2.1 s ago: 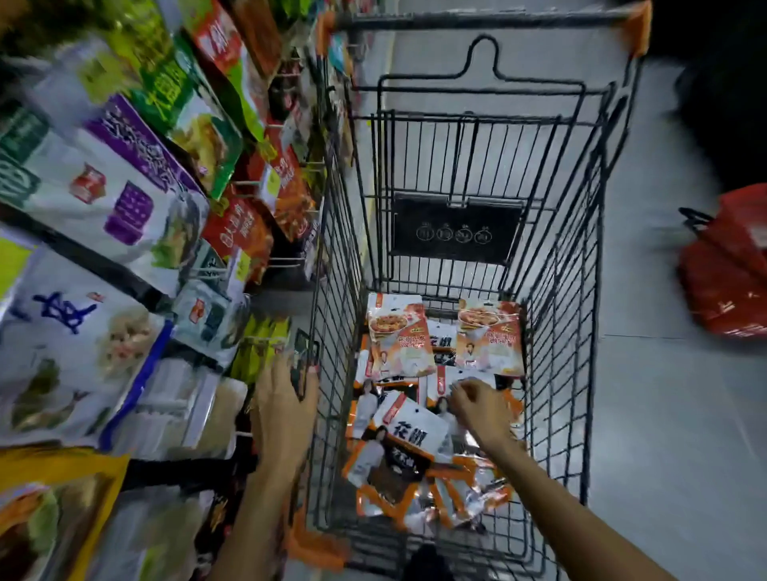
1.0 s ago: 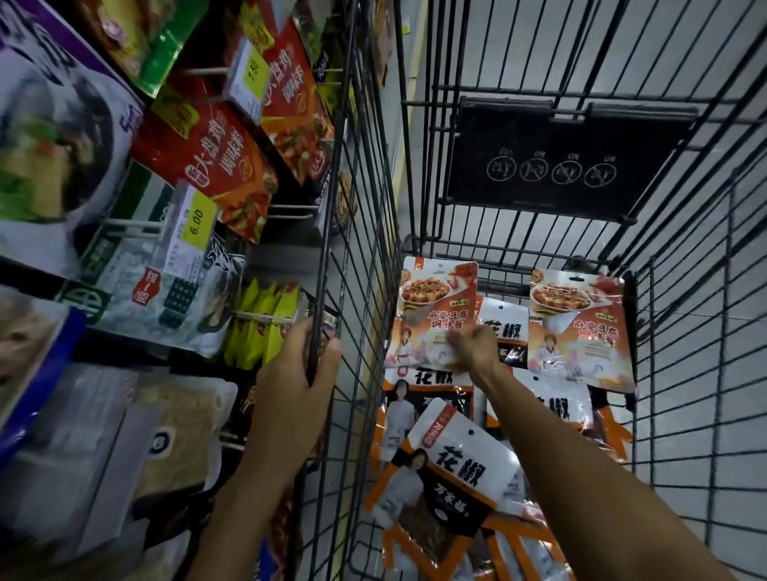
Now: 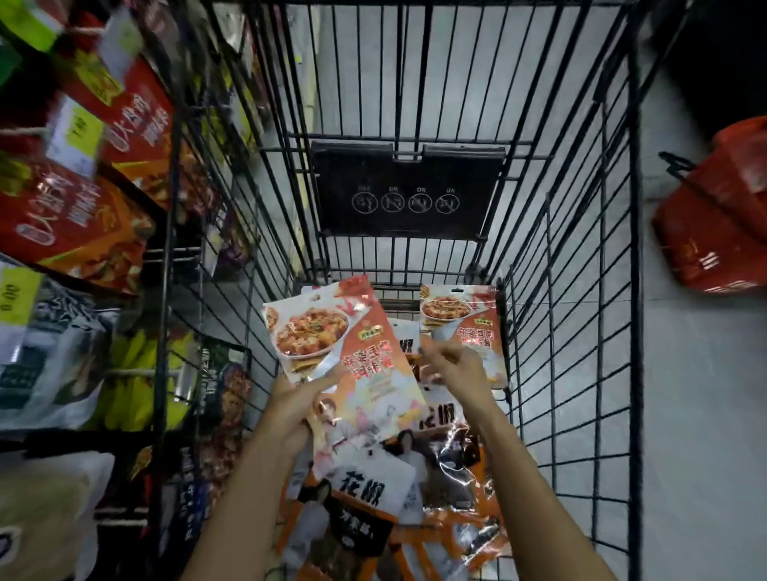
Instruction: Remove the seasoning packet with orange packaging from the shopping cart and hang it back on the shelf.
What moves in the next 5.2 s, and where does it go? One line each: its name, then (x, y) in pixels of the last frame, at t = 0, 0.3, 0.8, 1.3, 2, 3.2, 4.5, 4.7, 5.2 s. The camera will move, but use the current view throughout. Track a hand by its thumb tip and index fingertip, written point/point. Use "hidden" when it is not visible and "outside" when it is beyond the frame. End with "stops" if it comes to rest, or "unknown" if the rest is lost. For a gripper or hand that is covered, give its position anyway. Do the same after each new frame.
orange mapo tofu seasoning packet: (345, 362) (316, 358) (310, 367) (312, 376) (308, 382) hidden hidden hidden hidden
orange mapo tofu seasoning packet: (463, 332) (458, 331) (442, 334) (456, 339) (460, 337) hidden hidden hidden hidden
left hand: (347, 371)/(328, 373) (319, 356)/(292, 367) (315, 369)/(301, 370) (320, 370)/(304, 374) (318, 376)/(303, 374) unknown
right hand: (418, 345)/(416, 358) (447, 344)/(484, 332) (435, 343)/(460, 348) (485, 347)/(488, 344) (456, 354)/(459, 342) unknown

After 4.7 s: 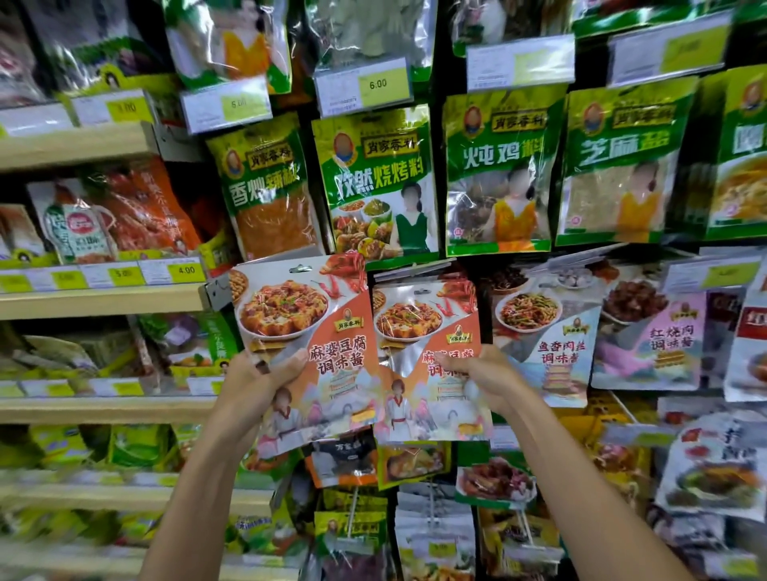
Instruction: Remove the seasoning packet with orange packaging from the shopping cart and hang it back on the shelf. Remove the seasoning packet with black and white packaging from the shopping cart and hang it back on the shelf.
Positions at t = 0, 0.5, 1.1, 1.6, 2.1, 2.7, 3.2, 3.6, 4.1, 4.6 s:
orange mapo tofu seasoning packet: (307, 350) (320, 356) (419, 387) (423, 358) (431, 352) (429, 345) (428, 329) stops
orange mapo tofu seasoning packet: (430, 359) (429, 349) (426, 290) hidden hidden hidden hidden hidden hidden hidden
left hand: (307, 354)/(300, 361) (315, 361)/(309, 376) (372, 363)/(373, 366) (336, 94)/(323, 57) (373, 82)/(353, 51) (380, 91)/(361, 55) (496, 303)/(490, 287) outside outside outside
right hand: (434, 358)/(439, 355) (440, 358)/(445, 358) (435, 377)/(436, 376) (437, 350)/(439, 356) (444, 349)/(448, 350) (447, 347)/(458, 348) (587, 458)/(573, 453) outside outside outside

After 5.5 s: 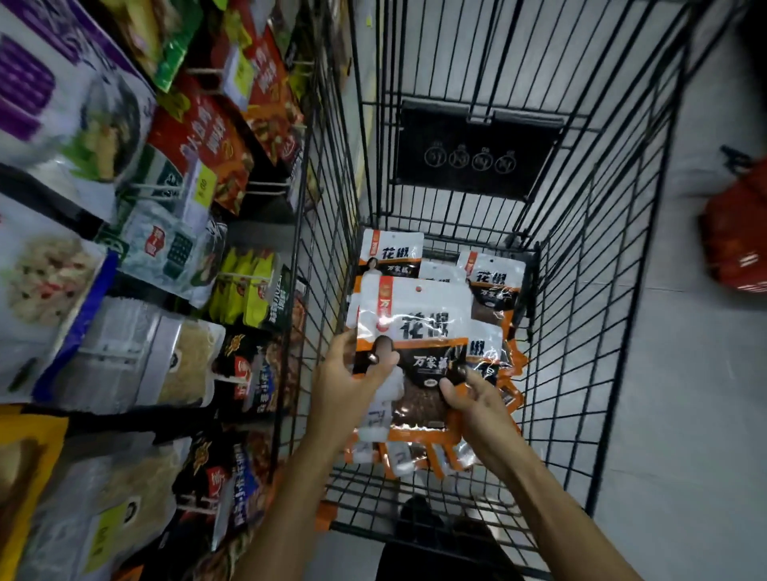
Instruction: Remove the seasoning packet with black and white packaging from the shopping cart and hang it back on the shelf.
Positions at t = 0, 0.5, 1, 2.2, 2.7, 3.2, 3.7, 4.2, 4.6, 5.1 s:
black and white peppercorn packet: (411, 357) (383, 359) (381, 381) hidden hidden hidden hidden hidden hidden hidden
black and white peppercorn packet: (482, 356) (461, 365) (480, 376) hidden hidden hidden hidden hidden hidden hidden
left hand: (402, 354)/(371, 333) (383, 373)/(366, 370) (385, 393)/(359, 392) unknown
right hand: (438, 382)/(431, 369) (458, 375)/(488, 385) (474, 387)/(487, 386) unknown

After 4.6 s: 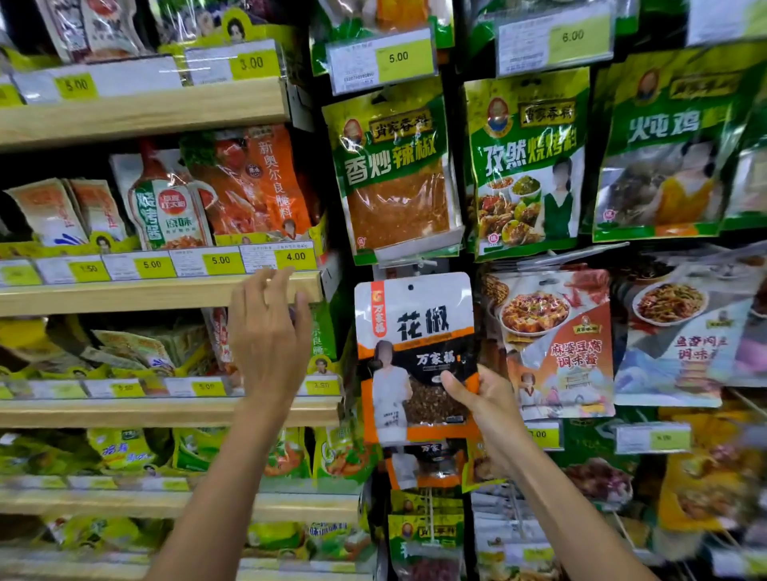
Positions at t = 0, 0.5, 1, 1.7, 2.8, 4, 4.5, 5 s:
black and white peppercorn packet: (417, 357) (417, 338) (418, 315) (427, 304) hidden hidden hidden hidden
left hand: (294, 286)/(285, 273) (298, 278)/(290, 264) (299, 286)/(289, 266) (386, 359)/(380, 334) outside outside outside outside
right hand: (437, 374)/(453, 395) (437, 350)/(447, 376) (434, 325)/(438, 322) (488, 391)/(479, 382) outside outside outside outside

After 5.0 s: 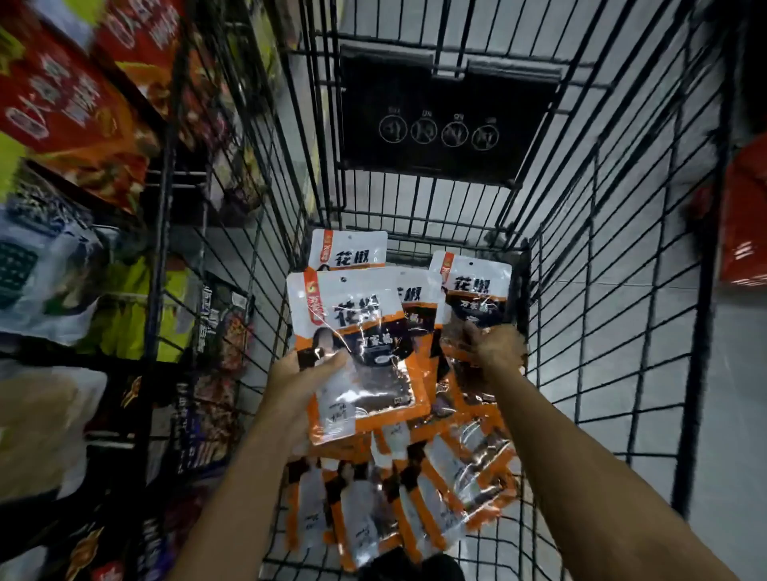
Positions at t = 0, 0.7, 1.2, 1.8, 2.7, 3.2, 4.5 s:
black and white peppercorn packet: (357, 352) (343, 380) hidden hidden hidden hidden hidden
black and white peppercorn packet: (471, 305) (492, 291) (474, 386) hidden hidden hidden hidden
left hand: (350, 355)/(329, 344) (337, 380)/(326, 360) unknown
right hand: (468, 322)/(496, 339) (489, 318)/(494, 314) (528, 491)/(543, 477) unknown

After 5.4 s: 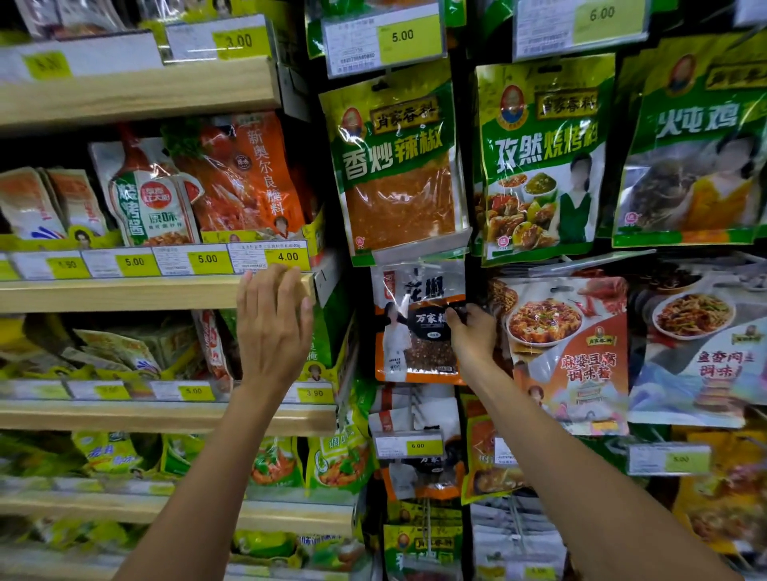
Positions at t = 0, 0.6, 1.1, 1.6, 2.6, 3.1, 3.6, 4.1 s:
black and white peppercorn packet: (421, 320) (436, 318) hidden hidden hidden hidden hidden hidden
left hand: (299, 290)/(289, 269) (460, 386)/(452, 365) outside outside outside outside outside outside
right hand: (449, 310)/(452, 311) (582, 417)/(575, 397) outside outside outside outside outside outside

